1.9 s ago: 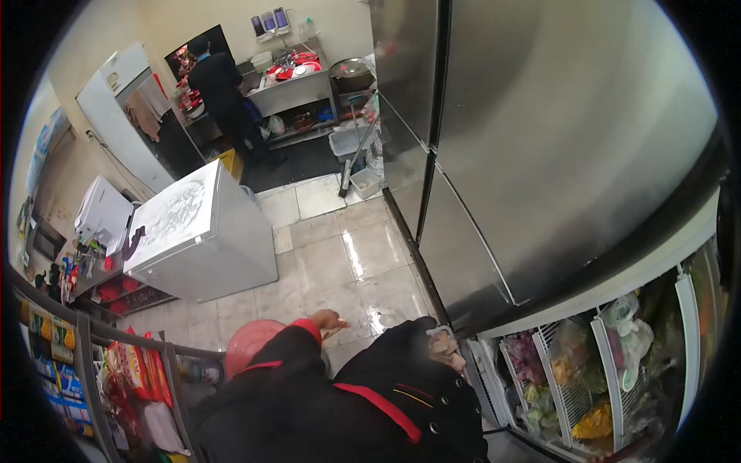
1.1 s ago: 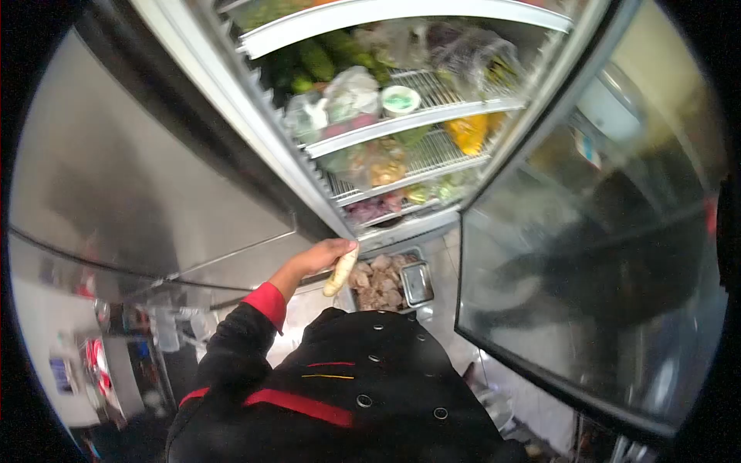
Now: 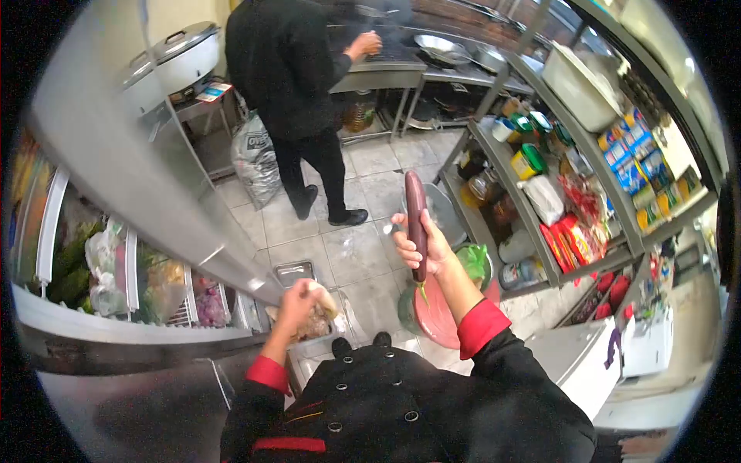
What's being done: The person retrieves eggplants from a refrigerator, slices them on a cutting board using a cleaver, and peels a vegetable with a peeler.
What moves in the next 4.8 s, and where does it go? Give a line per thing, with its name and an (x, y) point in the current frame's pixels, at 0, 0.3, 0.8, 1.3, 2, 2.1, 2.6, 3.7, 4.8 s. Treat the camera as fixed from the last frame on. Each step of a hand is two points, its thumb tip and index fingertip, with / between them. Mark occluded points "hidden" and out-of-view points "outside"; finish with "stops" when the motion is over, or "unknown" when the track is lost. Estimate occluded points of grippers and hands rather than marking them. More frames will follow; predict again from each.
white radish: (323, 299) (252, 300) (299, 290) (493, 267) (528, 270) (525, 266) (524, 267) (559, 340) (579, 305)
long purple eggplant: (416, 226) (449, 251) (496, 304) (520, 293) (543, 278) (542, 275) (543, 275) (547, 391) (585, 378)
glass refrigerator door: (145, 185) (157, 211) (154, 215) (154, 215) (154, 215) (154, 215) (154, 215) hidden hidden
left hand: (316, 288)/(313, 284) (239, 286)/(234, 285) (288, 274)/(287, 275) (480, 259)/(476, 260) (527, 262)/(525, 260) (523, 255)/(521, 255) (474, 211)/(470, 203) (559, 349)/(556, 341) (579, 312)/(575, 307)
right hand: (423, 210)/(397, 216) (456, 241)/(435, 242) (492, 300)/(486, 293) (513, 288)/(511, 281) (537, 267)/(540, 265) (536, 264)/(539, 263) (537, 265)/(538, 264) (548, 388)/(545, 386) (583, 383)/(586, 382)

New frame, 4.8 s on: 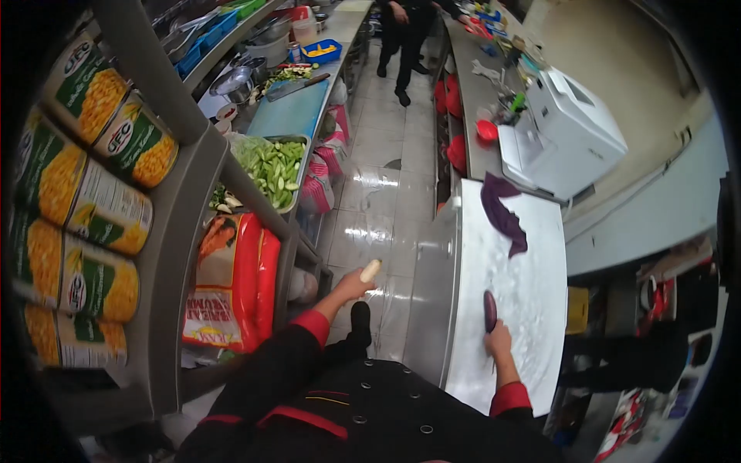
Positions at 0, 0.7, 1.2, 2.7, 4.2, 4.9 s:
white radish: (369, 272) (408, 130) (297, 59) (277, 125) (285, 96) (288, 94)
long purple eggplant: (491, 318) (489, 296) (367, 104) (257, 141) stops
left hand: (376, 285)/(368, 276) (410, 138)/(403, 133) (307, 60)/(299, 69) (275, 121)/(267, 131) (288, 96)/(280, 95) (290, 95)/(282, 93)
right hand: (491, 331)/(497, 320) (491, 297)/(488, 299) (375, 104)/(369, 107) (316, 77)/(303, 77) (316, 70)/(315, 70) (309, 85)/(307, 85)

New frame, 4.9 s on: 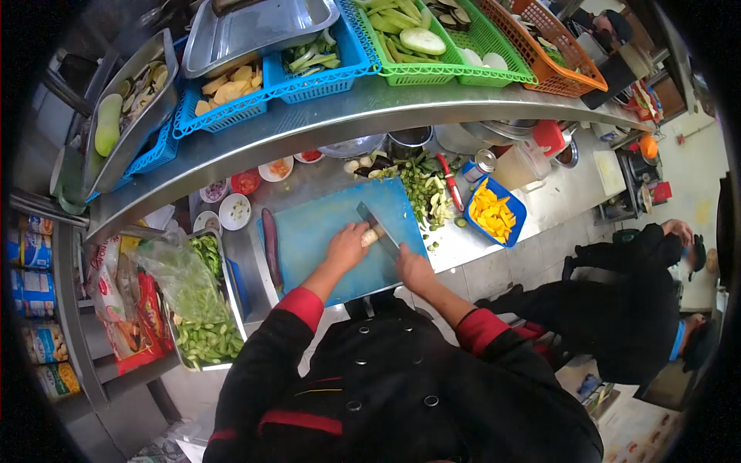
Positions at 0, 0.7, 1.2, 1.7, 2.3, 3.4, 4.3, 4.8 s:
white radish: (368, 237) (353, 248) (324, 255) (327, 267) (385, 236) (401, 238) (411, 234) (412, 242)
cleaver with wooden handle: (380, 230) (389, 240) (367, 248) (355, 230) stops
red vegetable peeler: (450, 185) (450, 185) (450, 185) (446, 171) (430, 187) (421, 244) (436, 243) (424, 216)
left hand: (365, 243)/(366, 226) (346, 257)/(338, 247) (313, 269)/(320, 256) (332, 278)/(313, 264) (376, 215)/(389, 219) (386, 222)/(397, 221) (398, 217)/(408, 216) (398, 226)/(413, 224)
right hand: (400, 257)/(404, 249) (409, 263)/(412, 257) (390, 270)/(392, 259) (444, 187)/(445, 179) (452, 202)/(449, 192) (446, 248)/(440, 245) (460, 251)/(454, 245) (444, 225)/(440, 226)

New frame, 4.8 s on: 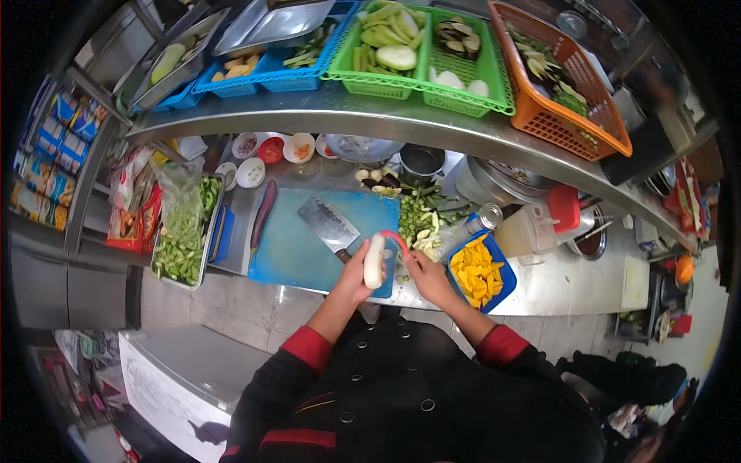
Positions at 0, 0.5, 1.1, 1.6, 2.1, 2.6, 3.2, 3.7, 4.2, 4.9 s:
white radish: (374, 260) (379, 266) (369, 265) (373, 251) (373, 254) (376, 257) (386, 261) (387, 244) stops
red vegetable peeler: (399, 243) (393, 236) (399, 237) (384, 260) (383, 263) (399, 229) (400, 226) (402, 253) (392, 244) (377, 240)
left hand: (366, 239)/(382, 244) (369, 244)/(386, 248) (361, 242)/(378, 251) (366, 231)/(381, 234) (367, 236)/(378, 237) (372, 238)/(385, 242) (381, 238)/(392, 247) (377, 224)/(390, 230) (369, 220)/(382, 227) (376, 219)/(388, 229)
right hand: (407, 256)/(407, 258) (401, 250)/(401, 248) (400, 247)/(404, 250) (393, 271)/(393, 269) (395, 274)/(395, 274) (402, 244)/(402, 248) (405, 236)/(405, 239) (407, 271)/(407, 272) (399, 259)/(400, 261) (386, 264)/(389, 261)

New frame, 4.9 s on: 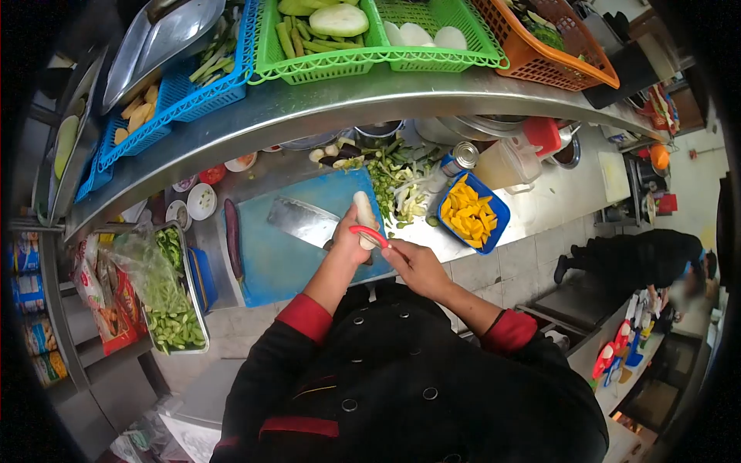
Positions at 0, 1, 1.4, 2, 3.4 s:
white radish: (366, 220) (363, 237) (356, 225) (357, 237) (363, 251)
red vegetable peeler: (374, 235) (368, 214) (366, 245) (369, 235) (383, 213)
left hand: (351, 199)/(367, 204) (349, 213)/(362, 214) (343, 205)/(358, 208) (349, 212)/(364, 217) (358, 225)/(376, 231)
right hand: (387, 250)/(387, 243) (380, 227)/(381, 225) (383, 256)/(382, 251) (386, 245)/(383, 245) (394, 223)/(393, 224)

